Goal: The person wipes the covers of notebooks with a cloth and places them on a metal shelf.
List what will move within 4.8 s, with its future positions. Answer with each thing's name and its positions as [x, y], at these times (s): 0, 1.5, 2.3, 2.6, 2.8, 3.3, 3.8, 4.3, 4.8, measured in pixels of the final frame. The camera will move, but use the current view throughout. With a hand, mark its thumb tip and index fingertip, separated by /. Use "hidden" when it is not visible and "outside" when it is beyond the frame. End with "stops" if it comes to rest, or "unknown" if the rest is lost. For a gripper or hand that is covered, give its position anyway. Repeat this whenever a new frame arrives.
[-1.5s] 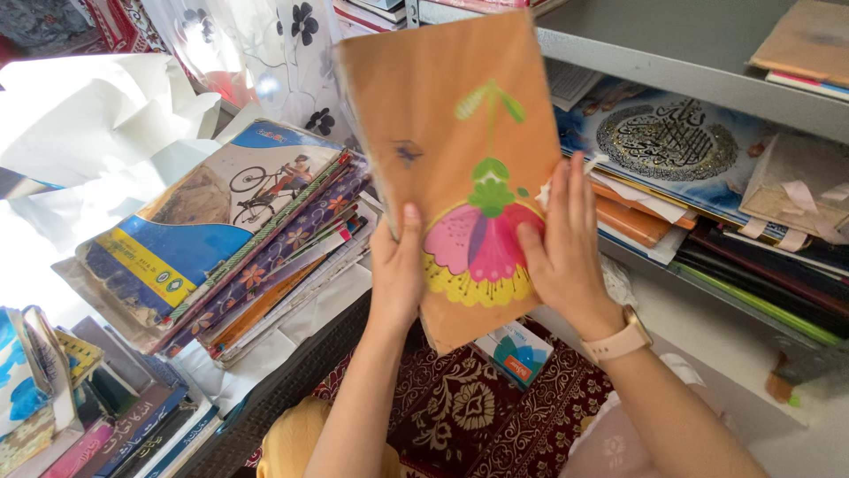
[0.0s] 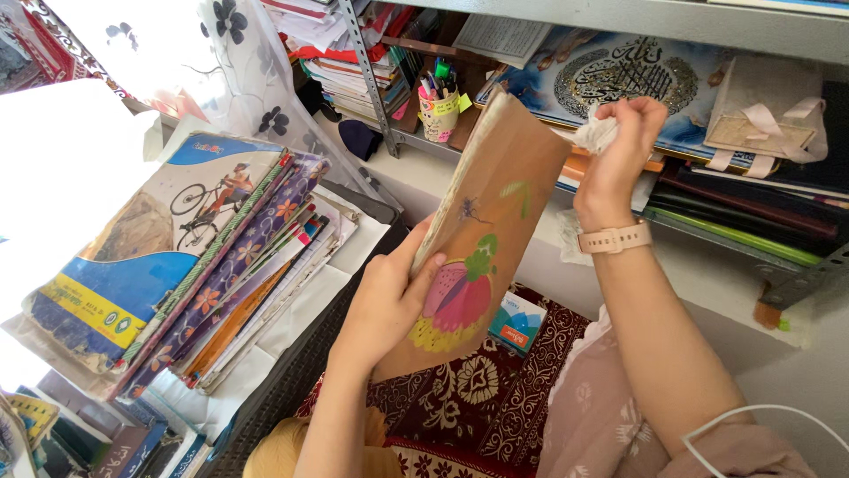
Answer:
brown notebook with flower design: [467, 232] [456, 240] [398, 182] [390, 192] [437, 210] [347, 158] [334, 166] [459, 159] outside
crumpled white wiping cloth: [596, 133] [521, 146] [408, 255] [408, 222] [487, 140] [366, 314] [460, 195] [581, 172] outside
left hand: [441, 258]/[442, 209] [431, 263]/[436, 219] [353, 215]/[359, 191] [336, 216]/[350, 190] [389, 233]/[394, 217] [308, 223]/[312, 195] [282, 222]/[300, 196] [368, 199]/[388, 176] [509, 146]/[526, 138]
right hand: [625, 103]/[631, 102] [531, 144]/[520, 123] [388, 331]/[381, 268] [415, 250]/[411, 188] [467, 175]/[492, 109] [372, 371]/[363, 298] [465, 202]/[474, 155] [564, 192]/[554, 149] outside

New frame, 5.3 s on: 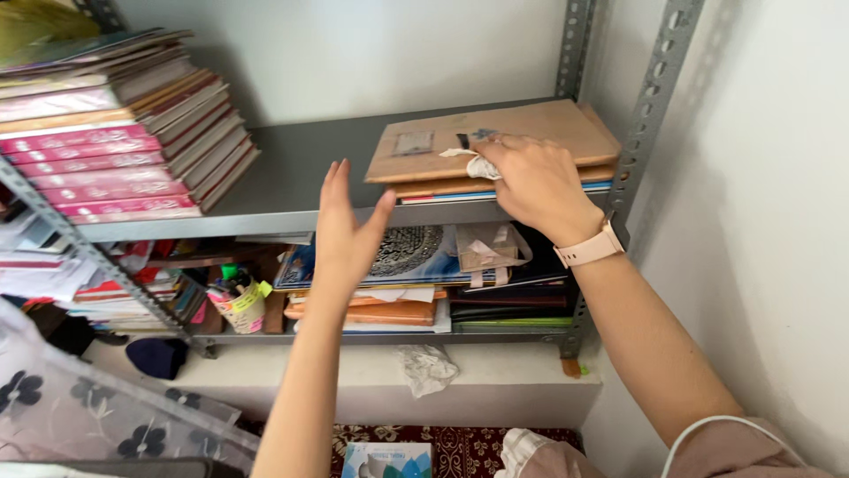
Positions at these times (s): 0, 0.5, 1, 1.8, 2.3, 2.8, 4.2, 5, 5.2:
brown notebook with flower design: [488, 141] [506, 119] [506, 117] [278, 298] stops
crumpled white wiping cloth: [480, 165] [471, 181] [523, 167] [528, 178] [287, 343] outside outside outside [154, 374]
left hand: [390, 195]/[344, 160] [413, 180]/[384, 153] [402, 177]/[384, 158] [425, 248]/[383, 194] [204, 446]/[134, 379] outside outside outside/[122, 469] outside/[157, 461]
right hand: [506, 174]/[480, 146] [492, 183]/[472, 163] [549, 178]/[536, 158] [531, 188]/[522, 157] [297, 352]/[263, 323] outside/[67, 477] outside outside outside/[117, 361]

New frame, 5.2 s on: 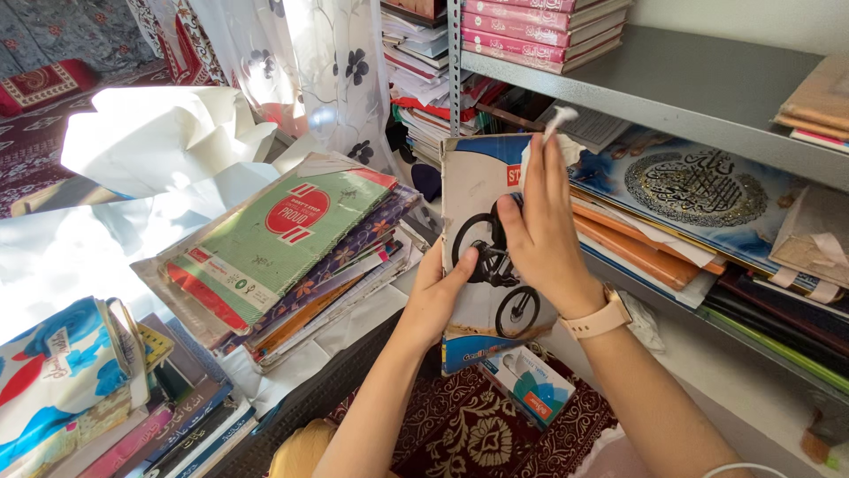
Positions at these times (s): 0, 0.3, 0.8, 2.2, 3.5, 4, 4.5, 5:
crumpled white wiping cloth: [554, 146] [461, 169] [456, 242] [599, 230] [469, 277] [448, 261] [466, 248] [474, 225]
blue and white notebook with cyclist cover: [494, 252] [505, 239] [444, 196] [503, 225] [480, 283] [488, 287] [499, 299] [501, 305]
left hand: [471, 252]/[475, 222] [468, 255]/[470, 218] [388, 217]/[411, 199] [445, 218]/[450, 215] [415, 269]/[468, 253] [410, 258]/[465, 253] [431, 258]/[474, 246] [433, 259]/[468, 245]
right hand: [492, 202]/[525, 129] [434, 278]/[432, 183] [427, 344]/[434, 254] [566, 238]/[560, 208] [483, 296]/[465, 251] [440, 344]/[444, 263] [454, 323]/[466, 236] [449, 323]/[460, 236]

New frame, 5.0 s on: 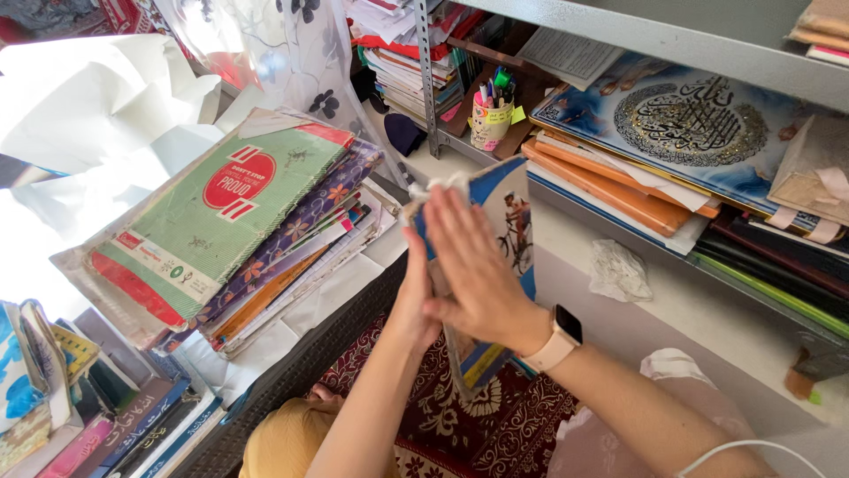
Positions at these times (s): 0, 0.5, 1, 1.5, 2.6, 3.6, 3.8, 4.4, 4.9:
crumpled white wiping cloth: [444, 189] [463, 163] [506, 156] [529, 197] [487, 181] [494, 186] [450, 235] [544, 174] [474, 313]
blue and white notebook with cyclist cover: [484, 272] [487, 266] [449, 238] [427, 176] [384, 153] [380, 160] [379, 158] [393, 180] [389, 178]
left hand: [403, 230]/[444, 210] [423, 230]/[454, 210] [381, 215]/[419, 193] [393, 217]/[400, 180] [366, 208]/[406, 180] [423, 209]/[431, 222] [412, 209]/[422, 204] [425, 211]/[428, 221] [416, 203]/[418, 212]
right hand: [422, 304]/[430, 202] [433, 287]/[450, 180] [478, 225]/[508, 145] [529, 179]/[523, 182] [478, 210]/[499, 152] [479, 236]/[484, 170] [450, 290]/[430, 251] [538, 195]/[545, 156] [481, 325]/[479, 328]

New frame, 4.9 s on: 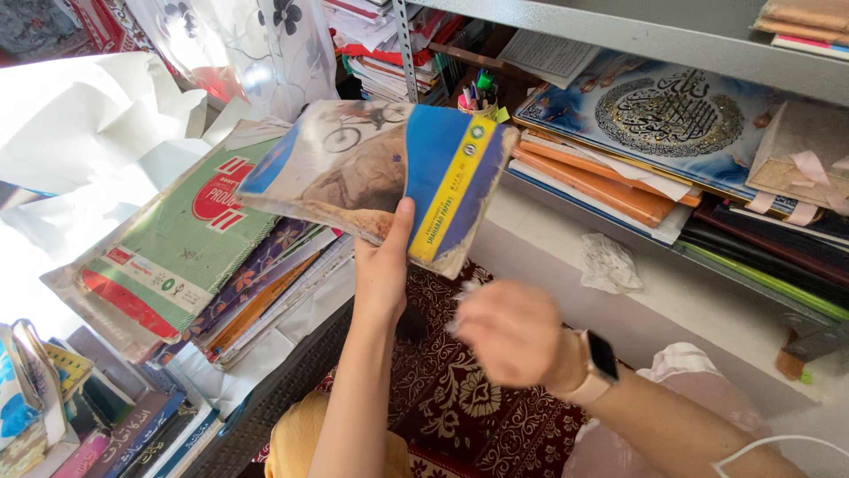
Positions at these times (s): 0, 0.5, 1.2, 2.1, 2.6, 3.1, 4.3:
crumpled white wiping cloth: [464, 308] [517, 241] hidden [563, 236] [665, 237] outside hidden
blue and white notebook with cyclist cover: [378, 179] [493, 195] [518, 210] [483, 186] [606, 126] outside outside
left hand: [405, 203]/[408, 212] [482, 236]/[482, 237] [455, 224]/[484, 239] [445, 223]/[427, 207] [488, 173]/[450, 137] [764, 25]/[753, 8] outside
right hand: [471, 320]/[469, 323] [521, 189]/[519, 172] [497, 213]/[473, 221] [535, 189]/[528, 184] [653, 174]/[640, 178] outside outside

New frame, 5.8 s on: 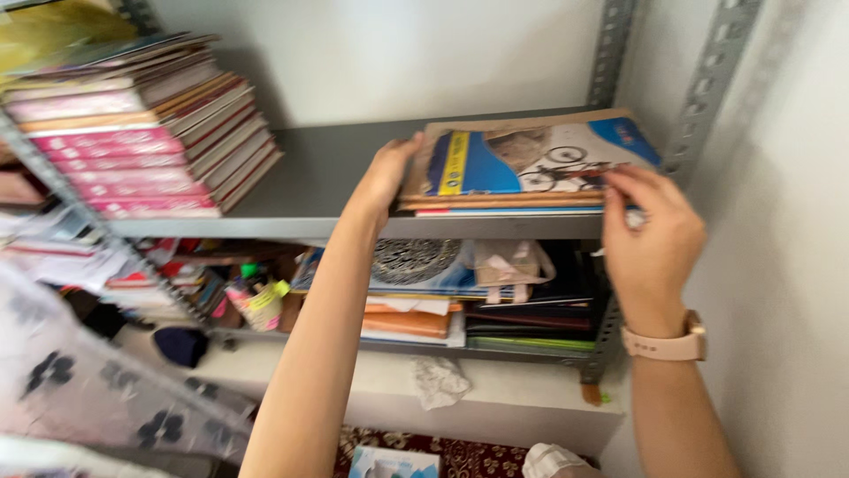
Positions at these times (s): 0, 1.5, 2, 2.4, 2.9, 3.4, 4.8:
crumpled white wiping cloth: [634, 216] outside outside [263, 464] [194, 452] [191, 421] outside
blue and white notebook with cyclist cover: [537, 157] hidden hidden hidden [347, 283] [347, 283] hidden
green and red notebook: hidden outside outside outside [203, 472] outside [218, 467]
left hand: [421, 139]/[406, 145] outside outside outside outside outside outside
right hand: [609, 185]/[610, 174] outside [114, 464]/[110, 457] outside/[199, 464] [217, 475]/[188, 441] outside/[191, 381] outside

